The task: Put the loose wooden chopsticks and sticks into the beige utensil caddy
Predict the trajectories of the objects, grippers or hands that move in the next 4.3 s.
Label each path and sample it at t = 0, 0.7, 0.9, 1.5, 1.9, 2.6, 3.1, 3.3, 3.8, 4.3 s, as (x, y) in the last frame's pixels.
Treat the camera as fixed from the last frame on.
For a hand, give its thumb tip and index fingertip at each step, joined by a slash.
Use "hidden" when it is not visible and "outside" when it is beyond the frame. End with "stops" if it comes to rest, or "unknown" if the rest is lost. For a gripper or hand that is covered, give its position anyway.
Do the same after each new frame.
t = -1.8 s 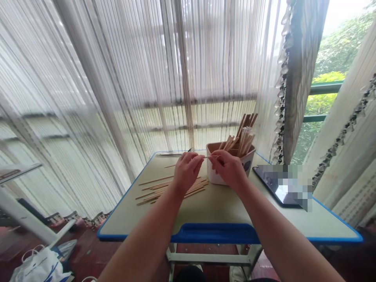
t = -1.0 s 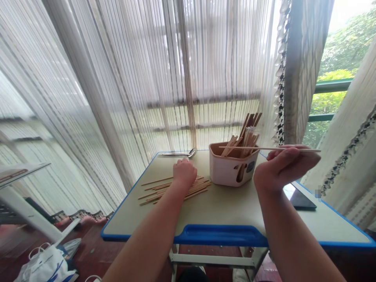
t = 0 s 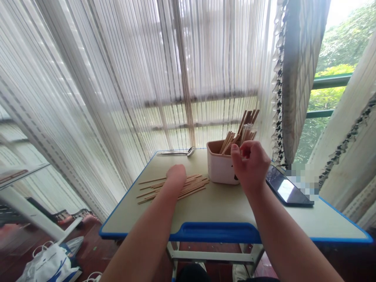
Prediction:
light wooden chopstick: (164, 179) (172, 177) (177, 172) (186, 157) (194, 156) (266, 152) (261, 144) (238, 144) hidden hidden
left hand: (180, 174)/(182, 173) (181, 170)/(182, 171) (187, 163)/(187, 164) (191, 156)/(196, 153) (198, 158)/(200, 153) (187, 160)/(188, 158) (189, 165)/(188, 164) (191, 168)/(188, 167) (191, 177)/(190, 178) (193, 165)/(194, 167)
right hand: (234, 147)/(239, 151) (234, 148)/(239, 150) (231, 151)/(239, 146) (214, 156)/(213, 155) (214, 154)/(212, 153) (304, 143)/(292, 148) (282, 145)/(275, 142) (241, 143)/(239, 143) (238, 145)/(248, 137) (219, 159)/(217, 156)

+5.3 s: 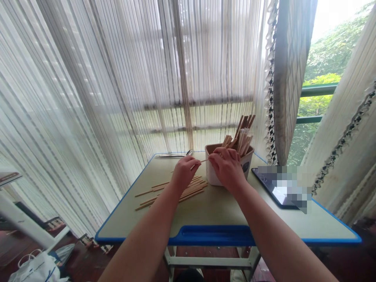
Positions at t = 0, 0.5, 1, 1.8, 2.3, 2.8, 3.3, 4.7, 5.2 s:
light wooden chopstick: (192, 164) (205, 159) (215, 155) (238, 152) (231, 149) hidden hidden hidden hidden
light wooden chopstick: hidden hidden hidden hidden hidden hidden hidden (171, 178) (178, 172)
left hand: (201, 163)/(202, 163) (199, 162)/(198, 165) (200, 163)/(198, 164) (196, 171)/(191, 176) (196, 172)/(190, 174) (196, 173)/(191, 175) (196, 173)/(191, 175) (187, 173)/(188, 175) (190, 166)/(192, 165)
right hand: (211, 160)/(210, 158) (221, 154)/(218, 151) (231, 149)/(228, 149) (249, 148)/(243, 148) (236, 146)/(232, 143) (230, 150)/(232, 138) (225, 153)/(223, 149) (220, 150)/(222, 143) (221, 154)/(221, 148)

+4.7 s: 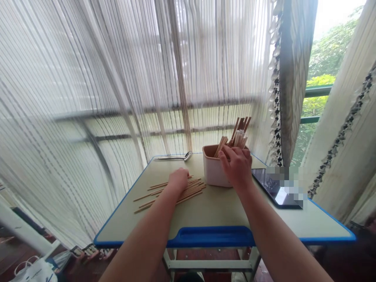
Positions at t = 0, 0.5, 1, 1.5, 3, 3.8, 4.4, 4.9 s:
light wooden chopstick: (170, 182) (177, 175) (193, 164) (193, 167) (241, 151) hidden hidden hidden
left hand: (187, 176)/(188, 178) (190, 169)/(192, 168) (199, 165)/(203, 161) (203, 167)/(206, 163) (195, 174)/(194, 169) (192, 181)/(190, 184) stops
right hand: (220, 153)/(223, 145) (222, 157)/(221, 151) (211, 164)/(210, 157) (210, 164)/(210, 163) (260, 150)/(261, 144) (232, 153)/(234, 144) (228, 155)/(231, 148) (221, 158)/(220, 157)

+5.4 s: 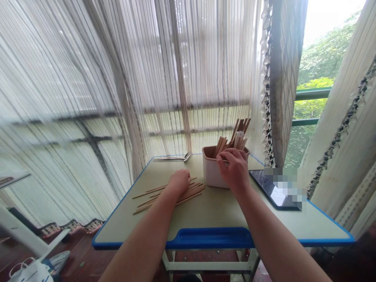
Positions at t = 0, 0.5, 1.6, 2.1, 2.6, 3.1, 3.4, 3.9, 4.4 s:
light wooden chopstick: (171, 184) (183, 172) (189, 167) (214, 156) (240, 153) (236, 152) (214, 148) hidden hidden
left hand: (189, 178)/(189, 179) (198, 165)/(199, 163) (199, 165)/(202, 164) (196, 165)/(196, 164) (195, 169)/(193, 160) (195, 170)/(193, 164) (195, 172)/(192, 168) (189, 181)/(189, 181) (189, 180)/(189, 181)
right hand: (219, 156)/(219, 156) (210, 162)/(208, 156) (209, 163)/(206, 159) (232, 151)/(230, 148) (259, 152)/(268, 144) (247, 151)/(253, 140) (224, 154)/(222, 145) (227, 155)/(231, 144) (219, 158)/(218, 156)

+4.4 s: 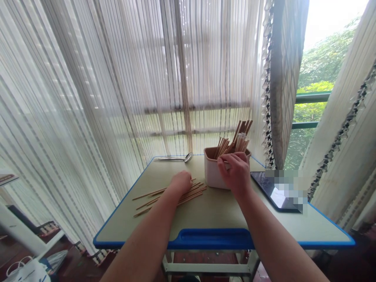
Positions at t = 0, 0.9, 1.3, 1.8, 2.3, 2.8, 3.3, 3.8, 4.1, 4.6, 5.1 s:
light wooden chopstick: (168, 195) (181, 178) (176, 181) (177, 175) (179, 172) (183, 166) (194, 165) (209, 159) (210, 159) (246, 152) (228, 151)
left hand: (189, 181)/(190, 182) (196, 168)/(198, 168) (194, 167)/(196, 168) (190, 166)/(193, 158) (184, 164)/(186, 162) (187, 164)/(190, 163) (198, 167)/(202, 163) (197, 166)/(196, 169) (198, 166)/(196, 171) (196, 165)/(194, 166) (196, 165)/(192, 174)
right hand: (221, 159)/(219, 157) (215, 162)/(213, 161) (215, 163)/(213, 162) (217, 163)/(214, 164) (216, 163)/(215, 165) (215, 163)/(214, 165) (212, 162)/(208, 159) (223, 156)/(222, 151) (223, 156)/(223, 151) (273, 156)/(278, 145) (231, 153)/(228, 145)

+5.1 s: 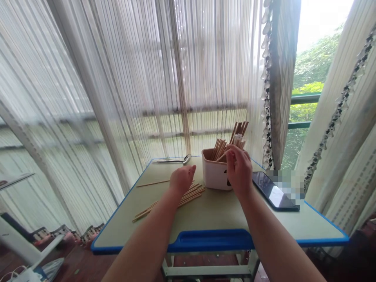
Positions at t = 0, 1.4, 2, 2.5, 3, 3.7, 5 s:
light wooden chopstick: (164, 182) (164, 182) (164, 184) (166, 186) (166, 185) (181, 172) (198, 171)
left hand: (195, 166)/(191, 175) (182, 177)/(182, 174) (178, 181)/(180, 181) (178, 179)/(182, 179) (174, 179)/(175, 178) (186, 169)/(188, 170) (196, 173)/(195, 174)
right hand: (229, 154)/(226, 146) (222, 162)/(221, 158) (214, 171)/(213, 165) (211, 173)/(210, 168) (211, 173)/(211, 168) (209, 175)/(208, 169) (210, 167)/(210, 166)

